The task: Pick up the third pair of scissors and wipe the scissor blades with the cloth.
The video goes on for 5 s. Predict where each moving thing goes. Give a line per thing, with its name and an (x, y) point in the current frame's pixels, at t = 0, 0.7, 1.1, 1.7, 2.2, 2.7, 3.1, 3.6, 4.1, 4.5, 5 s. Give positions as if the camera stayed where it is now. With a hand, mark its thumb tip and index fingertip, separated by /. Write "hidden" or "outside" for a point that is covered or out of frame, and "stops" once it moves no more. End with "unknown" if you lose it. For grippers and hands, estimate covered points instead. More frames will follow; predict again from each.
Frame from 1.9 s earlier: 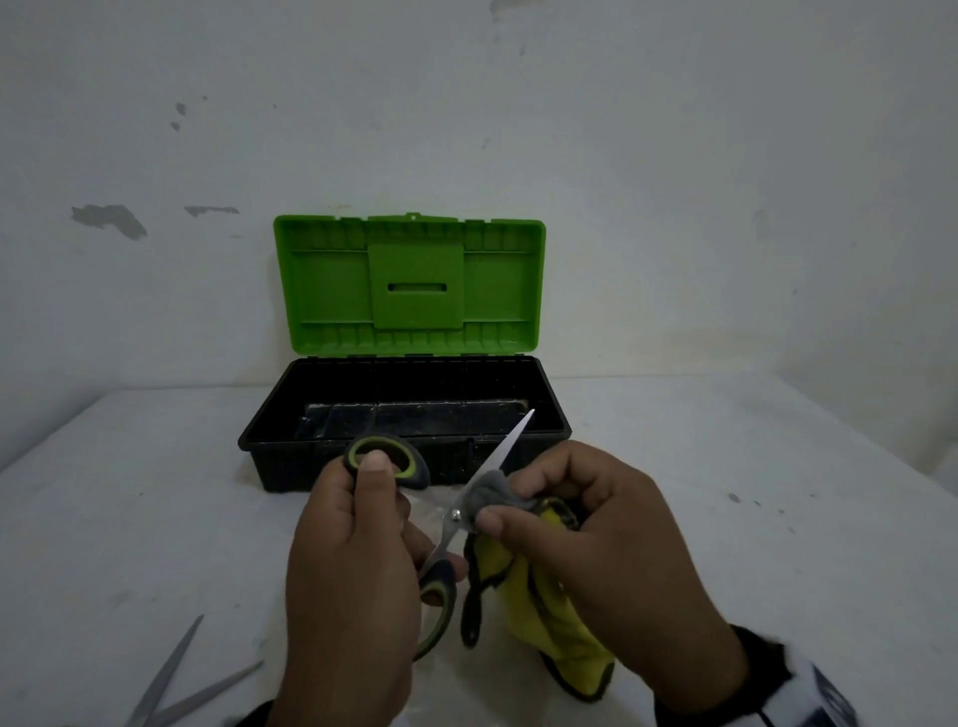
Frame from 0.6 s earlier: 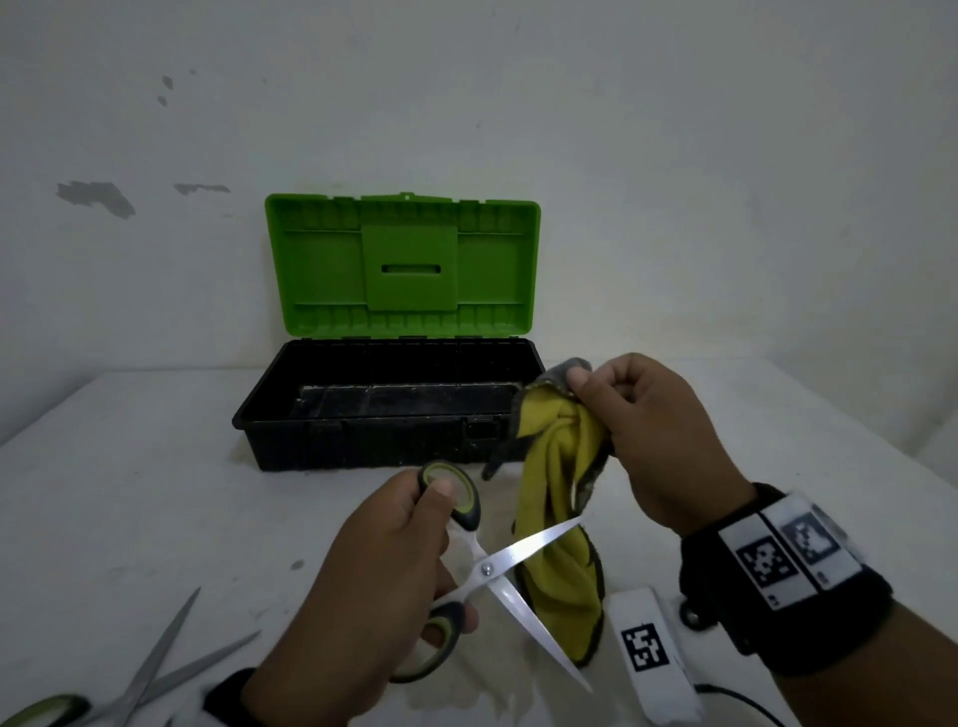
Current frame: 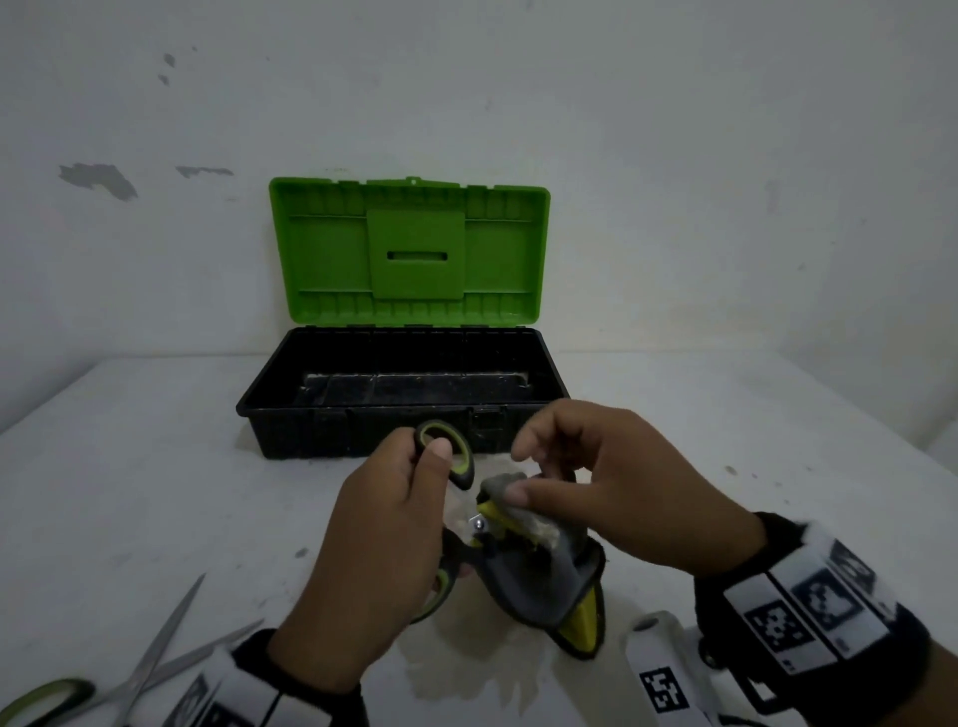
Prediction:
scissors with black and green handles: (476, 525) (494, 513) (450, 506) (466, 480) (463, 483) (459, 481) (457, 474) (400, 448) (459, 467) (452, 474) (438, 468)
yellow and grey cloth: (543, 570) (566, 567) (608, 554) (539, 539) (515, 566) (511, 568) (530, 566) (570, 556) (560, 433) (498, 499) (528, 518)
left hand: (444, 436)/(446, 489) (464, 443)/(457, 481) (414, 425)/(428, 458) (394, 428)/(426, 467) (390, 439)/(422, 464) (388, 436)/(422, 460) (378, 433)/(418, 450) (307, 410)/(350, 447) (367, 422)/(405, 458) (371, 424)/(406, 465) (351, 421)/(390, 457)
right hand: (512, 491)/(525, 463) (505, 510)/(503, 510) (611, 474)/(627, 495) (538, 445)/(543, 447) (501, 498)/(501, 465) (470, 483)/(477, 510) (519, 493)/(519, 516) (589, 477)/(588, 508) (596, 380)/(602, 394) (475, 500)/(505, 463) (549, 520)/(568, 489)

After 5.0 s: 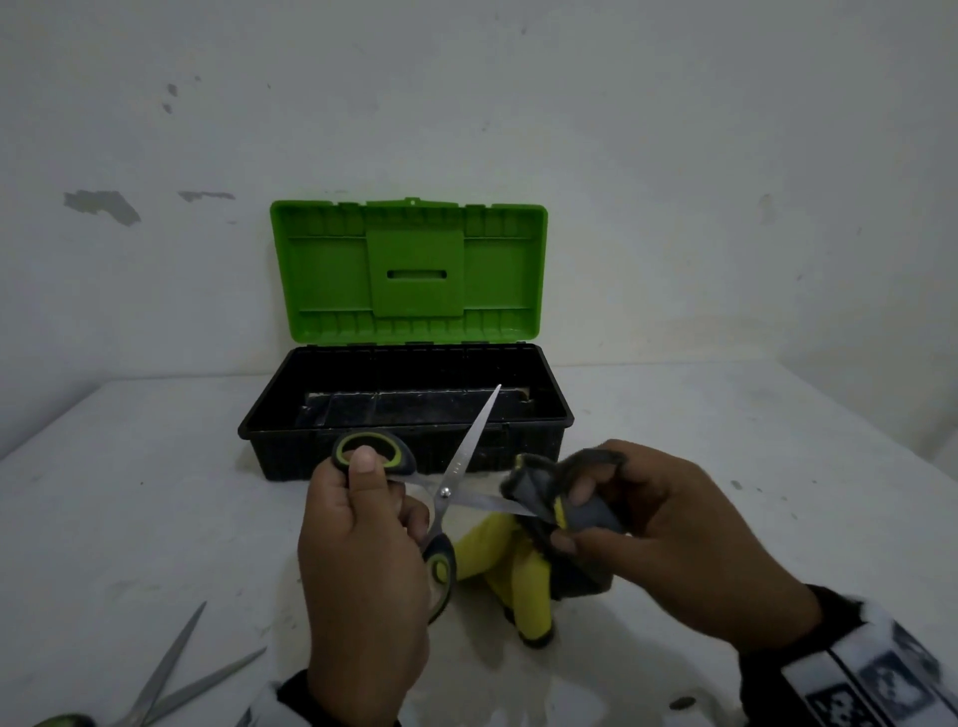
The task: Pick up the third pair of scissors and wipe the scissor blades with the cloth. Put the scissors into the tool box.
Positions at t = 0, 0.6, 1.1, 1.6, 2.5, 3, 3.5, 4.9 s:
scissors with black and green handles: (445, 492) (434, 465) (456, 462) (471, 472) (427, 490) (368, 550) hidden hidden
yellow and grey cloth: (536, 543) (605, 576) (675, 565) stops
left hand: (357, 446)/(396, 482) (341, 464)/(382, 460) (372, 475)/(406, 460) (438, 505)/(454, 536) (384, 507)/(417, 516) (336, 546)/(369, 572) unknown
right hand: (556, 544)/(575, 512) (631, 521)/(640, 510) (481, 520)/(477, 545) (474, 521)/(475, 543) (479, 489)/(479, 508) (453, 505)/(440, 496) unknown

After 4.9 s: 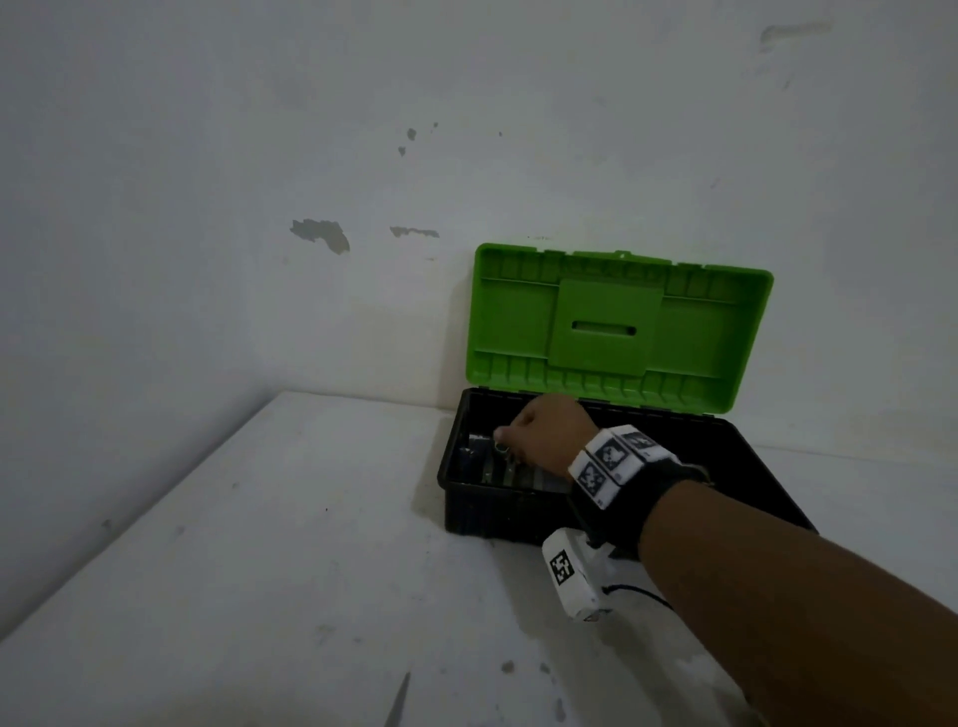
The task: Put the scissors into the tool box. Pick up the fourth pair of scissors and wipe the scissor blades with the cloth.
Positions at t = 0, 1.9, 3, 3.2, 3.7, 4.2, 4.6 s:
larger scissors with black and green handles: (398, 705) hidden outside (872, 700) (845, 705) (869, 714) (881, 724)

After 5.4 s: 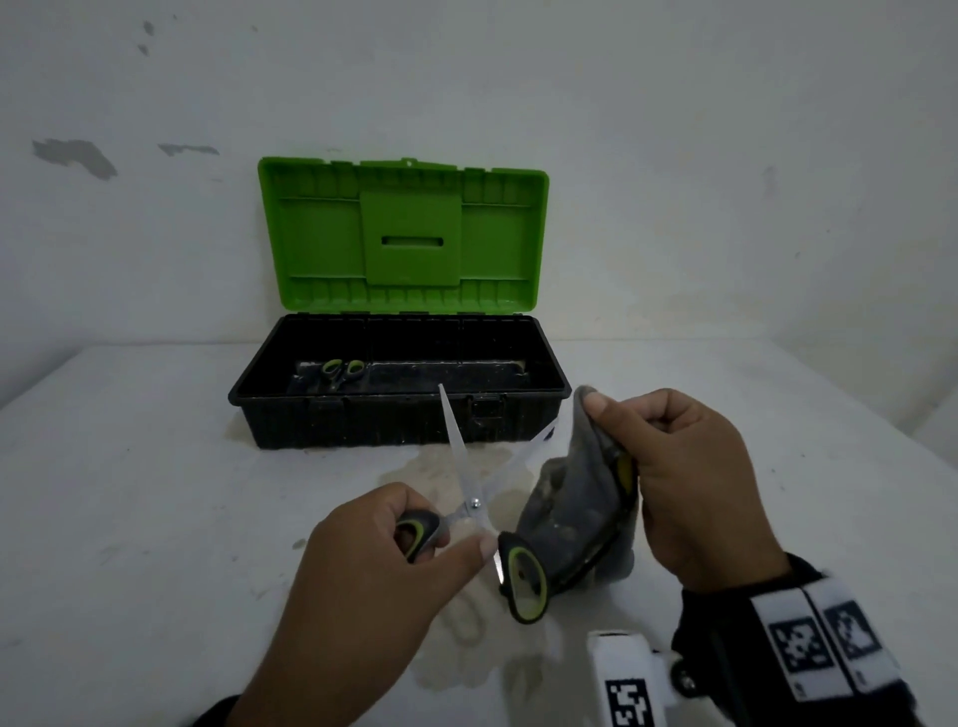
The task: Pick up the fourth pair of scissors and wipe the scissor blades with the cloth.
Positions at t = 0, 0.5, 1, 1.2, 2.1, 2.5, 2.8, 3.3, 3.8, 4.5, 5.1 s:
larger scissors with black and green handles: (474, 505) (483, 497) (490, 503) (489, 507) (497, 562) (484, 544) (475, 524) (457, 501) (439, 486) (424, 483) (434, 501)
yellow and grey cloth: (584, 502) (538, 582) (538, 549) (504, 604) (606, 504) (565, 577) (543, 568) (563, 522) (521, 536) (495, 563) (525, 543)
left hand: (501, 533)/(445, 550) (509, 527)/(451, 543) (523, 550)/(469, 563) (519, 558)/(480, 566) (521, 597)/(452, 585) (508, 585)/(443, 556) (496, 562)/(431, 543) (440, 500)/(414, 493) (363, 422)/(405, 439) (389, 416)/(411, 435) (390, 419)/(418, 446)
right hand: (588, 399)/(607, 426) (508, 478)/(539, 487) (541, 454)/(566, 464) (515, 494)/(544, 498) (574, 442)/(606, 434) (503, 547)/(529, 529) (475, 532)/(504, 521) (548, 421)/(565, 432) (515, 423)/(530, 448) (436, 481)/(471, 487) (485, 429)/(521, 446)

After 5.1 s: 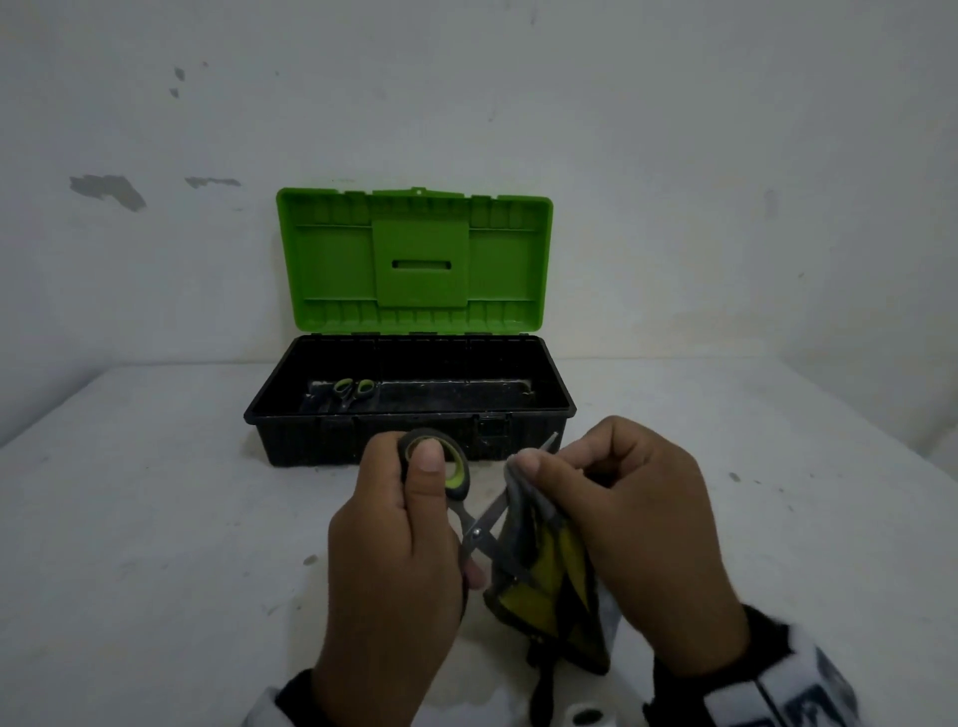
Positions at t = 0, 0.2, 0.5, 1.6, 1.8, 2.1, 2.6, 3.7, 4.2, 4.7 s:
larger scissors with black and green handles: (476, 532) (476, 526) (482, 529) (444, 510) (468, 503) (478, 481) (486, 513) (474, 524) (481, 541) (476, 531)
yellow and grey cloth: (551, 570) (523, 587) (533, 587) (561, 547) (507, 575) (505, 581) (534, 580) (553, 603) (577, 550) (579, 530)
left hand: (436, 453)/(458, 477) (424, 441)/(444, 473) (437, 443)/(453, 473) (421, 447)/(434, 463) (451, 452)/(455, 466) (473, 469)/(474, 462) (475, 472)/(474, 457) (413, 425)/(443, 473) (427, 446)/(469, 487) (421, 438)/(462, 485)
right hand: (520, 460)/(554, 477) (493, 508)/(533, 515) (514, 495)/(534, 509) (579, 439)/(565, 460) (479, 510)/(488, 522) (478, 484)/(495, 508) (511, 455)/(532, 478) (491, 509)/(521, 508) (556, 430)/(580, 448) (589, 394)/(600, 419)

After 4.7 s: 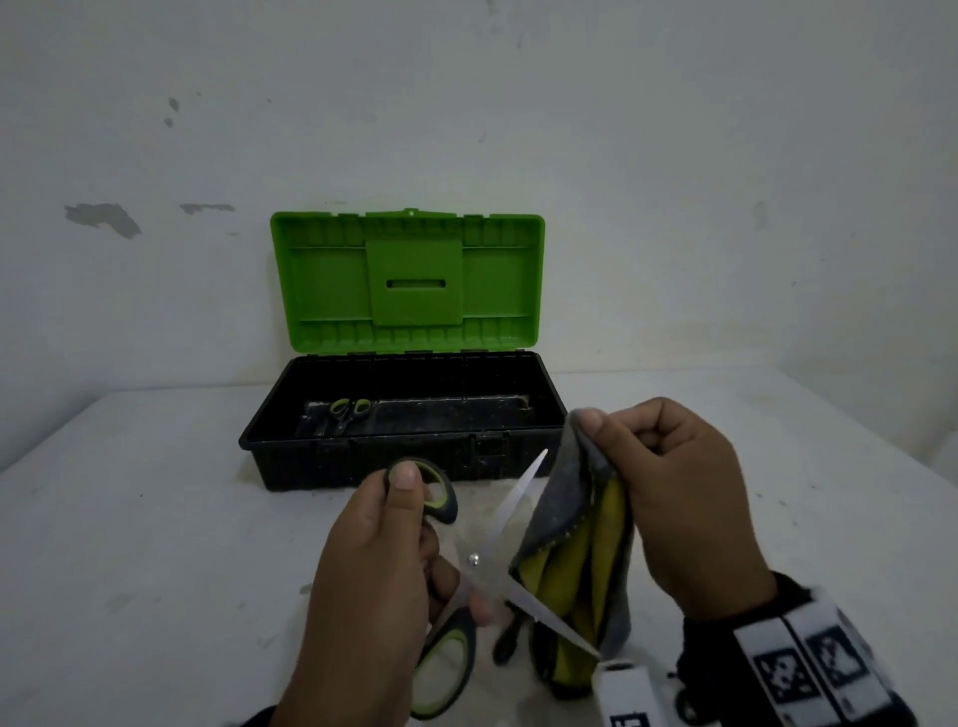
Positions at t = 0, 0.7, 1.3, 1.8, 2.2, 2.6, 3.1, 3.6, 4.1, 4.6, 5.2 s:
larger scissors with black and green handles: (473, 559) (502, 509) (462, 493) (469, 506) (482, 507) (495, 505) (498, 504) (486, 510) (472, 521) (477, 529) (494, 542)
yellow and grey cloth: (578, 555) (528, 605) (539, 644) (536, 661) (569, 608) (545, 618) (547, 602) (546, 604) (550, 576) (554, 584) (559, 628)
left hand: (416, 464)/(458, 511) (505, 512)/(504, 499) (427, 496)/(395, 461) (514, 563)/(435, 519) (528, 558)/(451, 523) (542, 555)/(464, 524) (549, 557)/(466, 528) (539, 567)/(455, 541) (529, 599)/(436, 560) (538, 614)/(437, 572) (543, 619)/(451, 596)
right hand: (584, 416)/(596, 440) (491, 463)/(454, 532) (502, 520)/(517, 585) (515, 560)/(498, 598) (553, 517)/(568, 474) (510, 507)/(524, 508) (531, 478)/(553, 498) (521, 477)/(540, 501) (540, 462)/(562, 493) (543, 470)/(563, 503) (520, 515)/(546, 530)

